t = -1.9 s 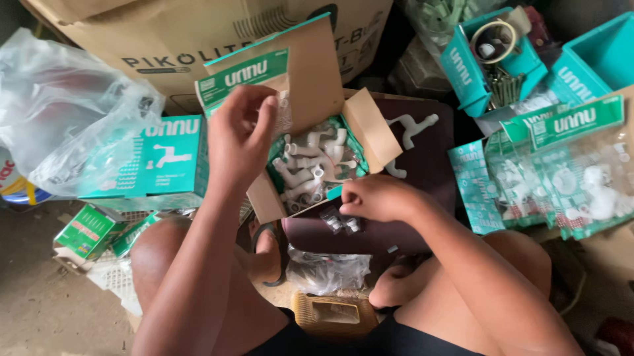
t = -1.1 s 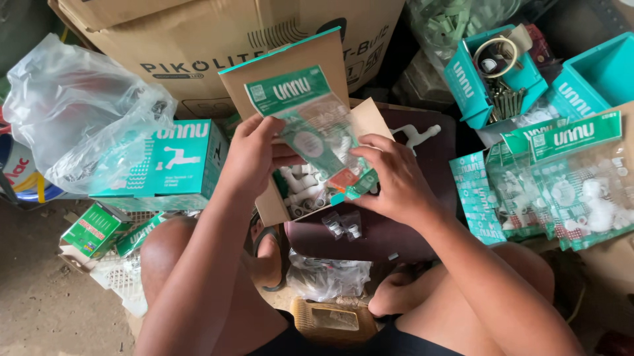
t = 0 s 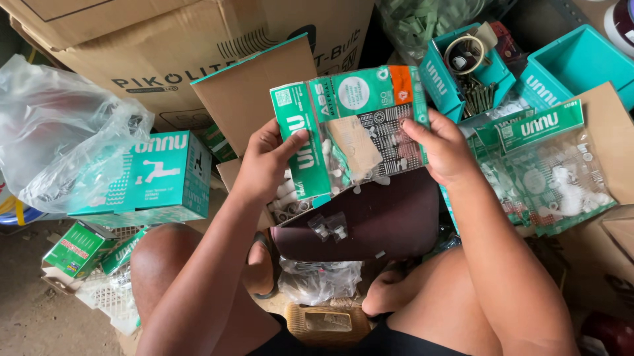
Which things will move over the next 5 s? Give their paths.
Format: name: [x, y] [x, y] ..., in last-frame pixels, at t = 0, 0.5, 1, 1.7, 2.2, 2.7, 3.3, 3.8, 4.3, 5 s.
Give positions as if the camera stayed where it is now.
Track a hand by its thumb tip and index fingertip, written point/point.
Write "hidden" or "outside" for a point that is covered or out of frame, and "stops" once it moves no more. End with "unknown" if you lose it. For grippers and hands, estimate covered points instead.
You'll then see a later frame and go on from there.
green and clear UNNU packaging bag: [349, 131] [327, 138] [356, 119] [358, 184] [356, 184] [360, 189] [355, 202] [344, 208] [347, 195] [339, 171]
left hand: [309, 130]/[308, 127] [297, 118]/[300, 129] [319, 139]/[324, 143] [340, 182]/[346, 180] [348, 171]/[354, 154] [338, 175]/[343, 181] [333, 179]/[330, 189] [330, 180]/[330, 186] [330, 169]/[318, 169] [338, 177]/[311, 154]
right hand: [404, 122]/[407, 119] [362, 158]/[363, 158] [390, 130]/[387, 125] [350, 161]/[352, 146] [354, 155]/[356, 145] [350, 158]/[353, 142] [341, 169]/[341, 164] [346, 163]/[347, 164] [362, 150]/[363, 144] [369, 154]/[371, 153]

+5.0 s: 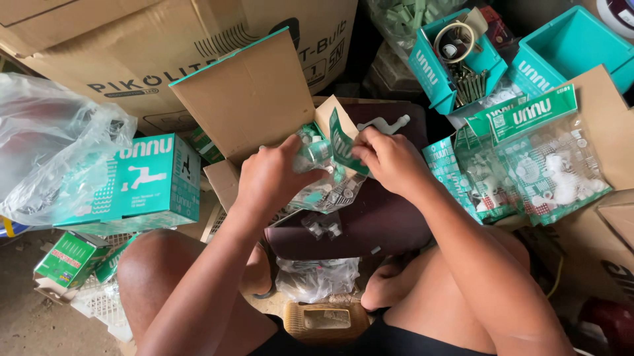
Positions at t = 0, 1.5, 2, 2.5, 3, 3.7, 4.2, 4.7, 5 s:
green and clear UNNU packaging bag: [327, 168] [314, 166] [326, 152] [327, 178] [283, 126] [269, 101] [306, 134] [347, 180] [338, 167]
white plastic faucet: hidden [370, 171] [370, 171] [370, 171] [370, 171] [372, 164] [419, 164] [380, 149] [370, 169]
left hand: [326, 175]/[298, 153] [303, 159]/[286, 137] [319, 159]/[294, 123] [312, 144]/[318, 143] [252, 100]/[262, 97] [225, 91]/[238, 98] [272, 114]/[284, 121] [323, 144]/[324, 166] [326, 139]/[326, 158]
right hand: [357, 150]/[360, 148] [367, 143]/[369, 141] [386, 126]/[383, 116] [366, 133]/[362, 137] [377, 161]/[384, 158] [380, 170]/[379, 164] [440, 156]/[423, 151] [411, 156]/[402, 133] [388, 173]/[380, 158]

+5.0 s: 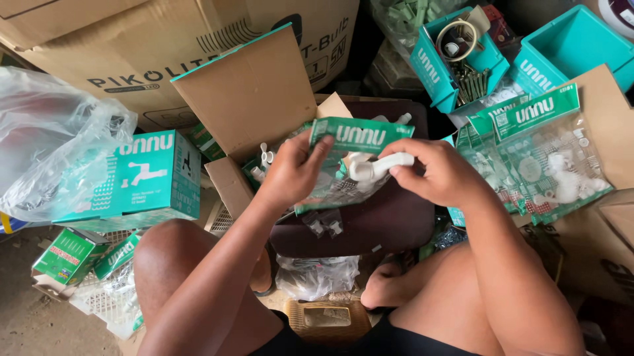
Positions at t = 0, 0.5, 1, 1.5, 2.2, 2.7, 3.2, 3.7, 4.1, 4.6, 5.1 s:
green and clear UNNU packaging bag: [342, 165] [354, 157] [342, 157] [331, 121] [328, 128] [348, 139] [353, 148] [357, 151] [372, 149] [376, 154] [345, 137]
white plastic faucet: [374, 167] [352, 169] [335, 183] [321, 157] [320, 163] hidden hidden hidden hidden hidden [330, 176]
small white fitting in clear wrapper: [334, 225] [334, 225] [334, 225] [334, 225] [340, 216] [385, 161] [359, 168] [357, 167] hidden hidden hidden
left hand: [331, 137]/[330, 155] [343, 145]/[338, 161] [337, 132]/[340, 149] [306, 108]/[322, 122] [305, 109]/[320, 125] [323, 123]/[333, 140] [336, 134]/[333, 155] [339, 136]/[342, 148] [348, 140]/[349, 154] [350, 145]/[354, 155] [300, 112]/[320, 124]
right hand: [393, 171]/[384, 156] [363, 177]/[354, 154] [350, 178]/[352, 169] [346, 191]/[350, 187] [345, 218]/[347, 212] [393, 169]/[398, 156] [358, 174]/[368, 165] [356, 167]/[358, 157] [348, 174]/[356, 166] [332, 190]/[334, 173] [369, 174]/[390, 116]

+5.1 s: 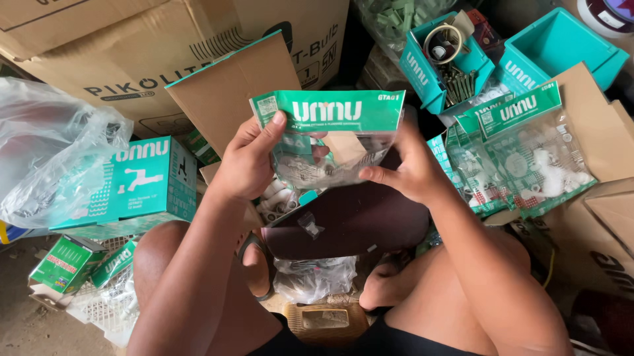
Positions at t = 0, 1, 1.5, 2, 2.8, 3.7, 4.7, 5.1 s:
green and clear UNNU packaging bag: [332, 136] [351, 137] [360, 146] [393, 132] [396, 105] [393, 194] stops
white plastic faucet: [317, 174] [352, 182] [359, 182] [385, 177] [393, 158] [396, 215] stops
small white fitting in clear wrapper: hidden [345, 161] [351, 157] [376, 149] [387, 127] hidden hidden hidden
left hand: [286, 114]/[306, 124] [308, 131]/[319, 144] [327, 151]/[331, 145] [347, 202]/[345, 185] [355, 187]/[367, 158] [311, 138]/[309, 128] [310, 161]/[309, 151] [325, 174]/[331, 159]
right hand: [358, 172]/[376, 116] [421, 125]/[379, 121] [401, 121]/[394, 121] [430, 111]/[421, 112] [423, 139]/[418, 120] [402, 193]/[422, 192] [379, 157]/[381, 145] [371, 161]/[369, 147]

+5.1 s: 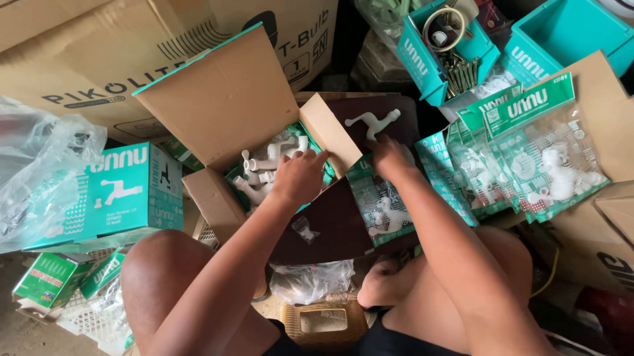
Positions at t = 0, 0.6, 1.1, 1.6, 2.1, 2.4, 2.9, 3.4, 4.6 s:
white plastic faucet: [374, 124] [364, 109] [357, 134] [358, 119] [376, 153] [372, 174] [355, 188] [418, 197] [352, 193]
green and clear UNNU packaging bag: hidden hidden [300, 148] [290, 118] [260, 118] [252, 116] [281, 125] [323, 182] [315, 213]
left hand: [318, 175]/[325, 159] [320, 160]/[317, 162] [325, 144]/[323, 148] [252, 108]/[259, 107] [175, 98]/[184, 102] [170, 98]/[179, 92] [177, 106]/[188, 109] [291, 161]/[292, 152] [320, 185]/[318, 180]
right hand: [368, 157]/[366, 142] [372, 114]/[372, 109] [340, 153]/[352, 130] [364, 118]/[373, 103] [389, 115]/[381, 114] [352, 158]/[358, 113] [336, 166]/[357, 178] [382, 178]/[392, 185] [333, 176]/[339, 175]

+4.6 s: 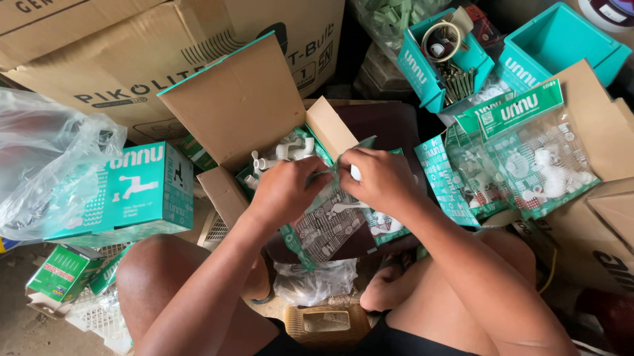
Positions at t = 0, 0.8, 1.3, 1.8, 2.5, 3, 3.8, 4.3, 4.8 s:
white plastic faucet: [357, 188] [380, 188] [373, 190] [381, 192] [377, 181] [392, 202] [372, 222] [380, 207] [377, 194]
green and clear UNNU packaging bag: [322, 206] [318, 178] [318, 188] [311, 167] [303, 174] [314, 189] [328, 168] [333, 177] [318, 162]
left hand: [327, 179]/[325, 175] [312, 167]/[299, 174] [305, 175]/[293, 167] [298, 156]/[280, 167] [297, 167]/[261, 171] [318, 178]/[304, 154] [313, 141]/[300, 147] [310, 142]/[307, 140] [308, 141]/[300, 141]
right hand: [339, 171]/[344, 170] [353, 158]/[363, 153] [357, 163]/[363, 163] [350, 167]/[359, 158] [361, 151]/[363, 151] [361, 181]/[361, 178] [332, 197]/[332, 171] [367, 174]/[340, 158] [373, 158]/[371, 168]

